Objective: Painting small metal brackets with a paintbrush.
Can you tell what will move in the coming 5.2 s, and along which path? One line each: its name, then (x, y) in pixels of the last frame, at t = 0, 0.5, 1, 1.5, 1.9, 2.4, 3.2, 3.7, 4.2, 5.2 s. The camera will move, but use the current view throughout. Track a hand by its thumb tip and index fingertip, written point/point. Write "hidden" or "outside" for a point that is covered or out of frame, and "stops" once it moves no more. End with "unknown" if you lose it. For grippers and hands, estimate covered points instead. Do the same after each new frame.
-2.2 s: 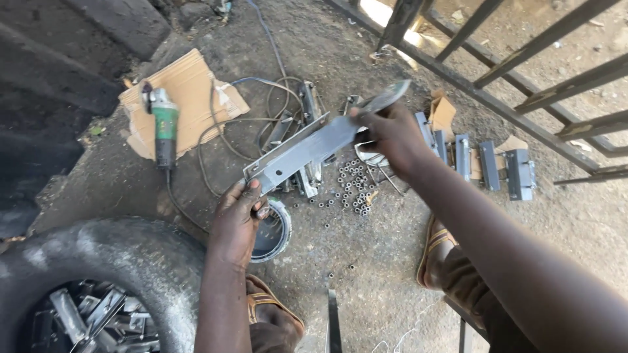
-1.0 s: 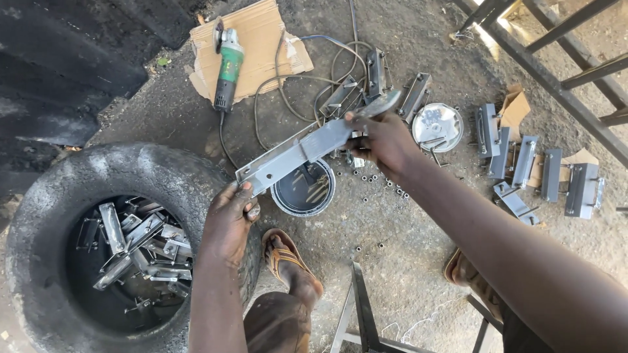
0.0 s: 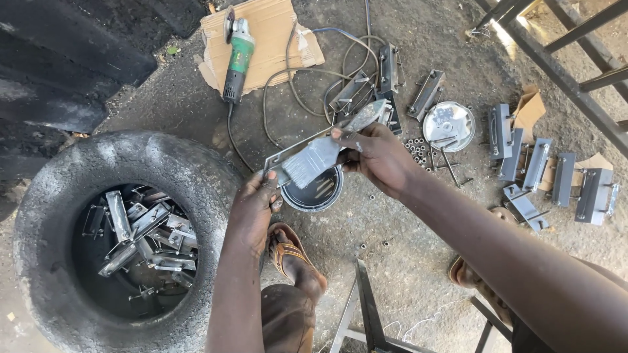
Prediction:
grey metal angle bracket with holes: (297, 154) (288, 150) (267, 153) (298, 169) (316, 176) (309, 165) (308, 158) (309, 145) (299, 145) (293, 145)
paintbrush coated in grey paint: (334, 143) (382, 106) (363, 112) (320, 154) (313, 153) (320, 146) (323, 135) (345, 115) (350, 103) (379, 94)
left hand: (273, 172)/(283, 171) (256, 174)/(265, 169) (245, 180)/(249, 180) (266, 176)/(267, 177) (294, 177)/(297, 181) (280, 177)/(295, 182) (283, 173)/(298, 180) (276, 170)/(288, 175) (268, 173)/(280, 175) (259, 172)/(267, 177)
right hand: (338, 137)/(336, 139) (377, 101)/(381, 104) (357, 116)/(358, 106) (329, 160)/(320, 147) (317, 159)/(309, 149) (317, 153)/(318, 136) (335, 140)/(335, 121) (352, 135)/(350, 122) (343, 110)/(348, 94) (377, 102)/(378, 90)

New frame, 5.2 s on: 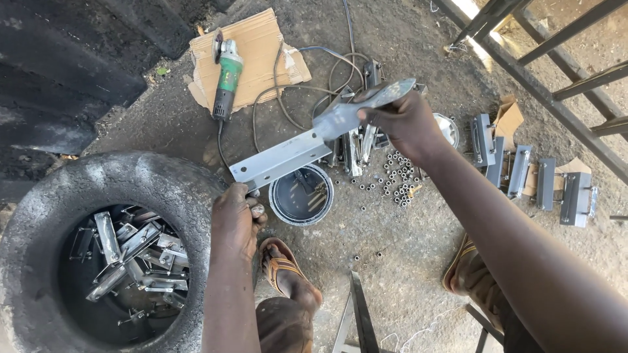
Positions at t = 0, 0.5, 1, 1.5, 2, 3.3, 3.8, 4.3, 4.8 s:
grey metal angle bracket with holes: (281, 160) (291, 161) (290, 161) (291, 166) (297, 161) (307, 168) (278, 161) (303, 165) (302, 164)
paintbrush coated in grey paint: (361, 109) (363, 103) (347, 111) (316, 141) (333, 123) (333, 142) (380, 96) (341, 134) (338, 125)
left hand: (247, 188)/(256, 193) (259, 189)/(270, 194) (254, 186)/(264, 190) (255, 182)/(263, 187) (261, 186)/(274, 187) (268, 187)/(272, 183) (242, 183)/(248, 175) (257, 182)/(268, 171) (256, 175)/(264, 174)
right hand: (360, 117)/(360, 105) (359, 117)/(361, 102) (342, 121)/(345, 103) (332, 141)/(330, 119) (330, 133)/(327, 114) (333, 151)/(327, 133) (378, 94)/(382, 91) (349, 126)/(347, 130) (344, 112)/(341, 117)

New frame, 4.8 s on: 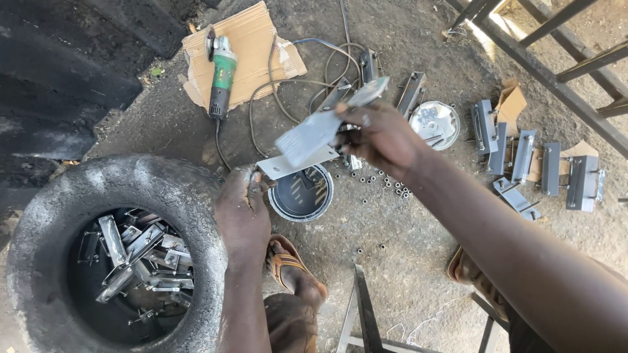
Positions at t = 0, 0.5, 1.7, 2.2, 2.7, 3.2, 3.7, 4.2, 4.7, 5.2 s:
grey metal angle bracket with holes: (297, 162) (268, 157) (333, 134) (314, 133) (325, 139) (307, 131) (280, 127) (313, 134) (342, 145) (327, 157)
paintbrush coated in grey paint: (332, 121) (366, 110) (375, 114) (399, 78) (349, 118) (383, 83) (424, 79) (444, 139) (431, 140) (433, 141)
left hand: (251, 175)/(259, 174) (239, 184)/(255, 187) (305, 159)/(308, 156) (280, 159)/(290, 153) (293, 160)/(306, 161) (273, 160)/(280, 157) (252, 160)/(261, 159) (289, 156)/(305, 161) (325, 151)/(325, 147) (327, 167)/(327, 167)
right hand: (336, 107)/(335, 112) (359, 106)/(363, 107) (380, 85)/(374, 107) (408, 70)/(400, 78) (353, 126)/(352, 108) (393, 77)/(385, 80) (437, 66)/(426, 73) (460, 141)/(451, 146) (445, 151)/(436, 151) (428, 159)/(428, 162)

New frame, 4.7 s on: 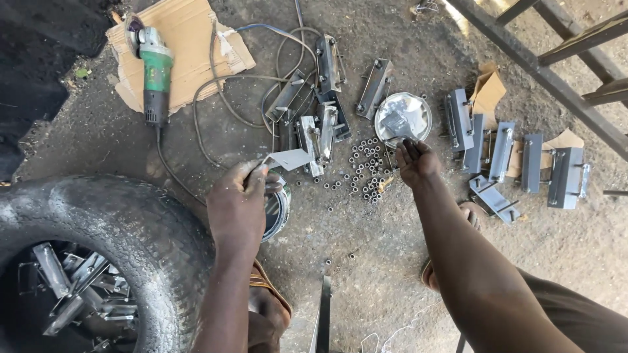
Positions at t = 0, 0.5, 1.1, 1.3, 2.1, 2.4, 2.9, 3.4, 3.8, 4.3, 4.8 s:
grey metal angle bracket with holes: (282, 162) (265, 177) (281, 138) (286, 137) (284, 150) (283, 149) (292, 150) (292, 154) (289, 151) (288, 150) (318, 135)
paintbrush coated in grey paint: (404, 133) (406, 135) (406, 135) (406, 135) (419, 114) (353, 93) (392, 86) (365, 105) (430, 122) (418, 126) (418, 126)
flat metal strip with two long bolts: (390, 160) (390, 160) (390, 160) (390, 160) (390, 160) (390, 160) (390, 160) (390, 160) (390, 160) (396, 135) (407, 97)
left hand: (259, 173)/(262, 165) (266, 189)/(268, 188) (273, 185)/(271, 182) (272, 181)/(272, 177) (257, 177)/(258, 174) (254, 171)/(258, 167) (257, 168)/(259, 163) (258, 171)/(259, 166) (259, 174)/(257, 172) (261, 174)/(262, 171) (302, 177)/(301, 165)
right hand: (420, 144)/(411, 144) (402, 154)/(403, 156) (393, 157)/(399, 156) (386, 163)/(392, 162) (418, 119)/(426, 121) (364, 72)/(363, 77) (417, 69)/(419, 71) (374, 88)/(373, 89) (437, 141)/(432, 140) (380, 170)/(383, 170) (404, 93)/(403, 104)

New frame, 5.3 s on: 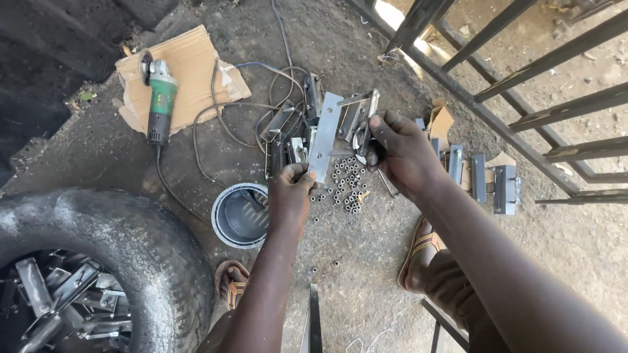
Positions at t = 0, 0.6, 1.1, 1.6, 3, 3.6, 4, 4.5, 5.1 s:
flat metal strip with two long bolts: (368, 123) (361, 120) (336, 133) (320, 137) (307, 131) (318, 127) stops
flat metal strip with two long bolts: (387, 183) (387, 183) (387, 183) (387, 183) (383, 133) (366, 129) stops
left hand: (313, 173)/(312, 168) (318, 171)/(317, 165) (318, 172)/(316, 165) (307, 176)/(306, 171) (296, 168)/(295, 164) (302, 167)/(303, 163) stops
right hand: (373, 120)/(367, 127) (363, 118)/(356, 126) (352, 129)/(372, 126) (397, 121)/(402, 119) (386, 130)/(376, 130) (369, 129)/(363, 131) stops

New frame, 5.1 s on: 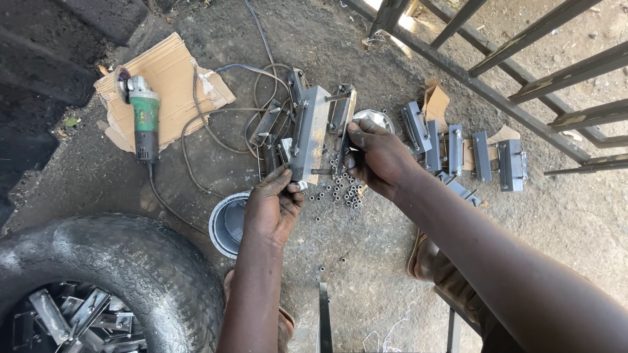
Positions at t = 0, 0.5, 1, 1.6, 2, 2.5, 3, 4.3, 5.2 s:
grey metal angle bracket with holes: (311, 134) (321, 137) (315, 135) (333, 136) (336, 131) (330, 132) (317, 156) (321, 183) (240, 176)
flat metal strip with two long bolts: (299, 128) (308, 129) (307, 129) (333, 130) (338, 124) (338, 127) (327, 148) (327, 175) hidden
flat metal strip with two long bolts: (346, 131) (342, 134) (330, 135) (330, 134) (330, 134) (329, 133) (317, 155) (323, 181) hidden
left hand: (289, 173)/(290, 165) (295, 174)/(296, 166) (302, 174)/(302, 167) (323, 174)/(321, 164) (326, 177)/(323, 164) (289, 153)/(284, 150) (309, 178)/(258, 138) (275, 157)/(281, 184) (207, 190)/(226, 189)
right hand: (352, 130)/(345, 132) (347, 131)/(342, 136) (333, 134)/(347, 137) (324, 132)/(345, 140) (324, 131)/(342, 138) (333, 132)/(330, 136) (336, 154)/(325, 148) (333, 181)/(320, 172) (340, 154)/(349, 144)

